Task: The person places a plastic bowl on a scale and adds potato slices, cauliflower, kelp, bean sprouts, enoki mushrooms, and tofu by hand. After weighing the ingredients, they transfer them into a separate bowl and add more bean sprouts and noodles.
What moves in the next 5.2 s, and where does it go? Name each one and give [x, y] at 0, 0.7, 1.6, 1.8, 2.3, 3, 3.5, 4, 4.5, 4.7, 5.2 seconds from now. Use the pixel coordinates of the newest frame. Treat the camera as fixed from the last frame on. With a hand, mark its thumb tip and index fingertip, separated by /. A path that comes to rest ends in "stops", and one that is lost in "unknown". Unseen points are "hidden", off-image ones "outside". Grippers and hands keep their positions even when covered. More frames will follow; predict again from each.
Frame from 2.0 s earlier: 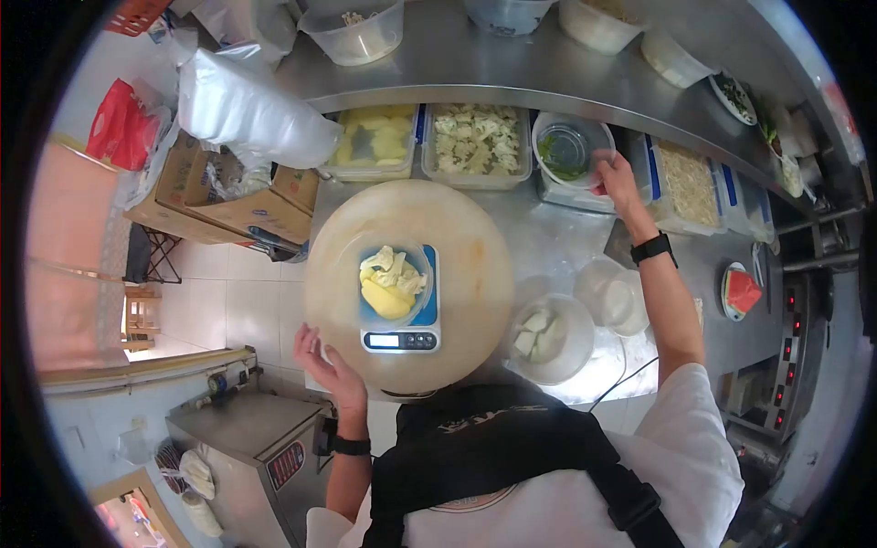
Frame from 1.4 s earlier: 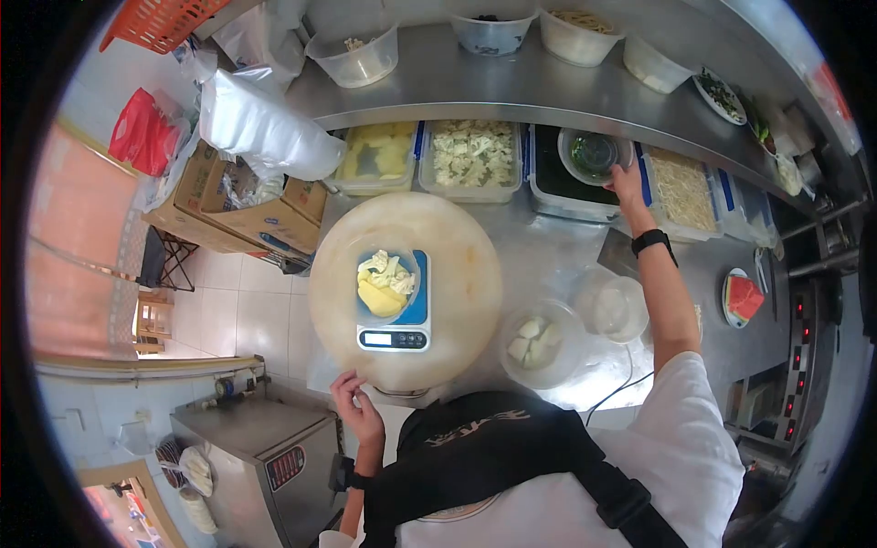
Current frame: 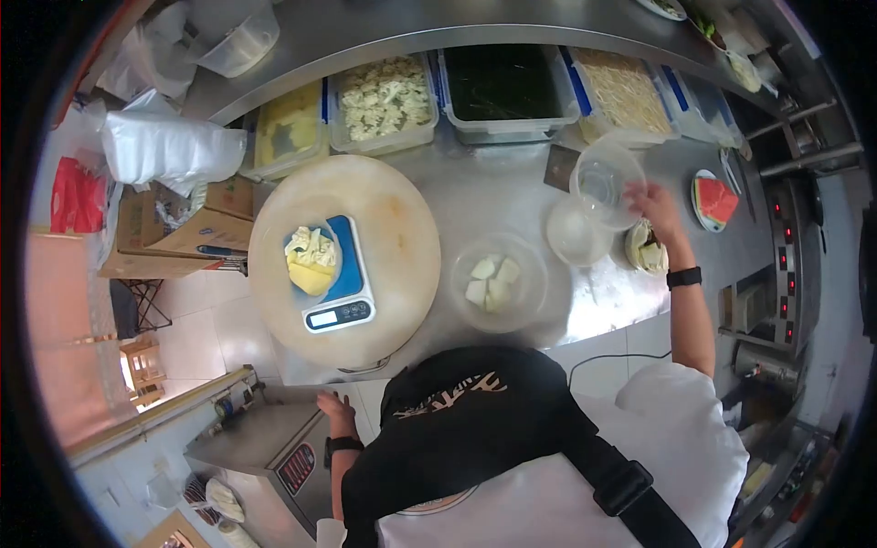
clear round plastic bowl: [608, 185] [580, 230] stops
handful of green kelp strips: hidden hidden [503, 81] [490, 77] [304, 146] [306, 265] stops
handful of bean sprouts: hidden hidden hidden hidden hidden hidden hidden [626, 92] [643, 80] [647, 84] [649, 88]
left hand: [322, 390]/[325, 387] [314, 369]/[318, 376] [308, 379]/[320, 379] [323, 367]/[327, 375] [307, 377]/[317, 380] [339, 367]/[324, 370] [369, 424]/[367, 429] [391, 397]/[387, 392] [395, 397]/[395, 392] [401, 399]/[402, 396] [403, 396]/[403, 393]
right hand: [635, 197]/[627, 185] [511, 108]/[508, 95] [498, 58]/[494, 58] [499, 40]/[493, 39] [256, 118]/[261, 113] [463, 182]/[455, 177] [629, 120]/[625, 101] [634, 99]/[630, 87] [654, 91]/[652, 78] [659, 94]/[655, 79] [667, 93]/[658, 79]

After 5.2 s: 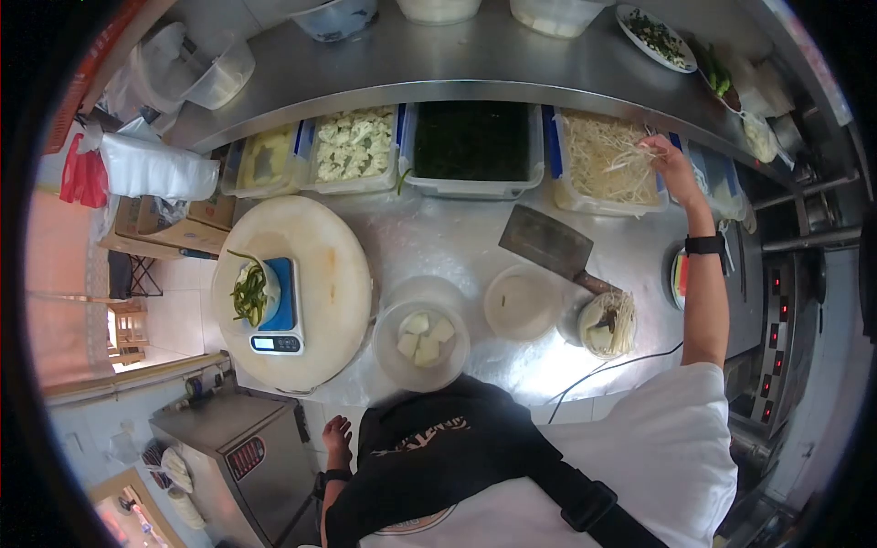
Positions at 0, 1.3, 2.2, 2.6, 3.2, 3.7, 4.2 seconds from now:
handful of bean sprouts: [630, 153] [226, 264] [250, 292] stops
small pinch of bean sprouts: hidden hidden hidden hidden hidden [617, 142] [228, 296]
left hand: [337, 419]/[340, 416] [237, 323]/[206, 306] [228, 342]/[217, 316] [266, 399]/[268, 393] [321, 417]/[328, 412] [299, 420]/[302, 414] [308, 446]/[309, 440]
right hand: [650, 162]/[641, 144] [199, 269]/[192, 255] [216, 276]/[211, 270] [606, 176]/[602, 170] [608, 166]/[612, 168] [616, 151]/[615, 158] [217, 280]/[225, 282]

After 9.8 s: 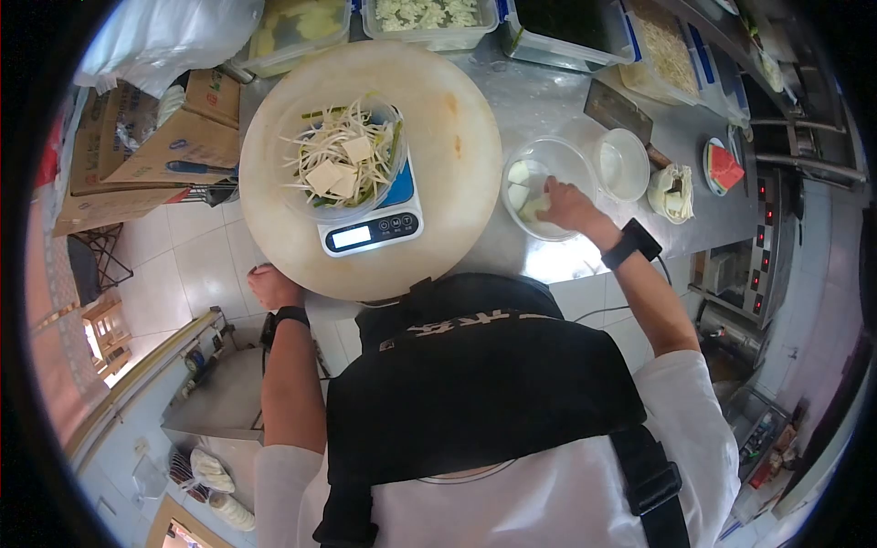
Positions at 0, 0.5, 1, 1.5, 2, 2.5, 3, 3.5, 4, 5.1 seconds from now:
white melon slices: [533, 205] [529, 193] [547, 175] [352, 144] [342, 156] [342, 170] [342, 170] [342, 170] [342, 170] hidden
bunch of yellow noodles: hidden hidden hidden hidden hidden hidden hidden hidden outside [342, 152]
right hand: [537, 218]/[545, 185] [528, 209]/[536, 180] [548, 187]/[542, 180] [333, 198]/[329, 164] [334, 141]/[330, 133] unknown

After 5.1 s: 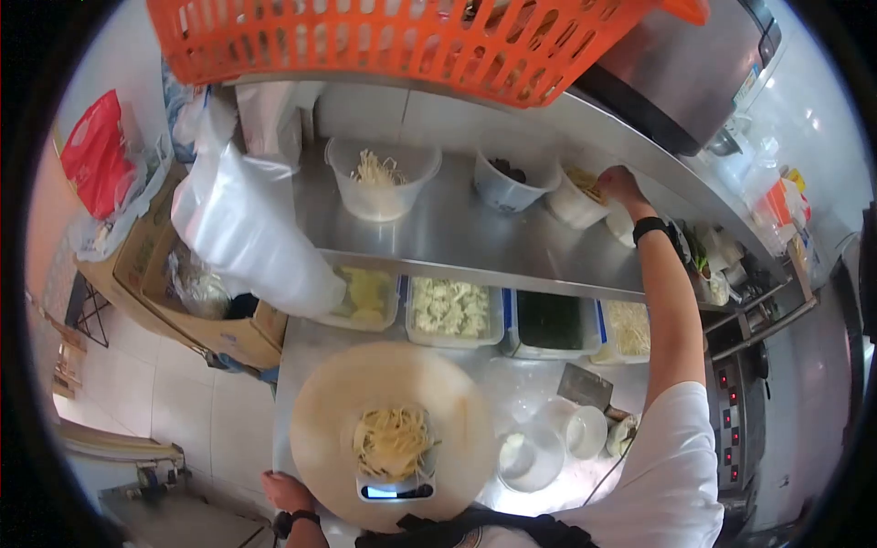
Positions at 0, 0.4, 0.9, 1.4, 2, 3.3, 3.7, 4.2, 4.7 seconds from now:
few strands of yellow noodles: hidden [604, 179] [563, 274] [394, 428] [394, 428] hidden hidden hidden hidden
dark brown food pieces: hidden hidden hidden hidden hidden [384, 442] [366, 469] stops
right hand: [603, 175]/[603, 171] [611, 166]/[612, 164] [612, 237]/[592, 231] [417, 422]/[404, 413] [483, 183]/[480, 175] [393, 440]/[381, 433] [398, 434]/[382, 433] [382, 172]/[393, 170] [390, 183]/[401, 177]

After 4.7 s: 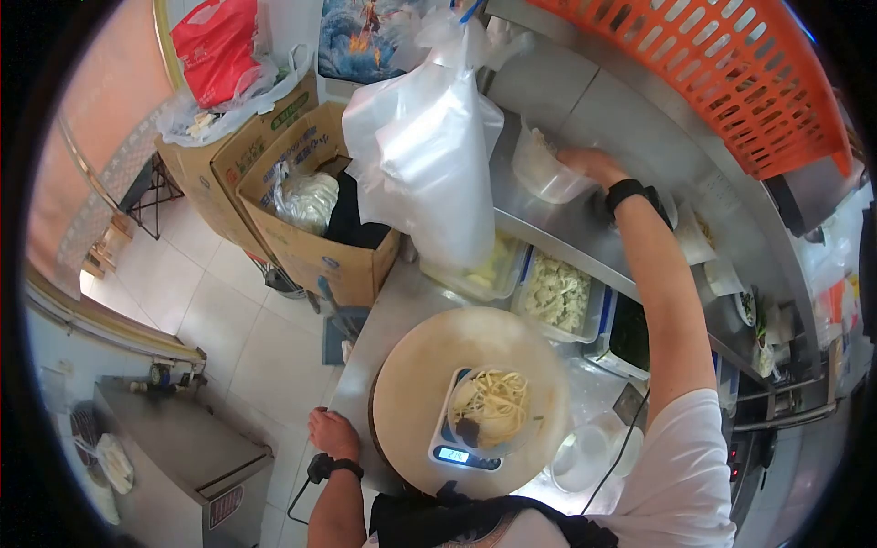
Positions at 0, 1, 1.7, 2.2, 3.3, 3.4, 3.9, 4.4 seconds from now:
bunch of enoki mushrooms: [544, 151] [580, 119] [621, 124] [649, 319] [495, 409] stops
right hand: [556, 168]/[562, 166] [615, 122]/[619, 131] [649, 132]/[629, 124] [658, 360]/[630, 338] [551, 433]/[545, 423] [552, 428]/[548, 419] [586, 297]/[587, 285] [585, 228]/[584, 221]

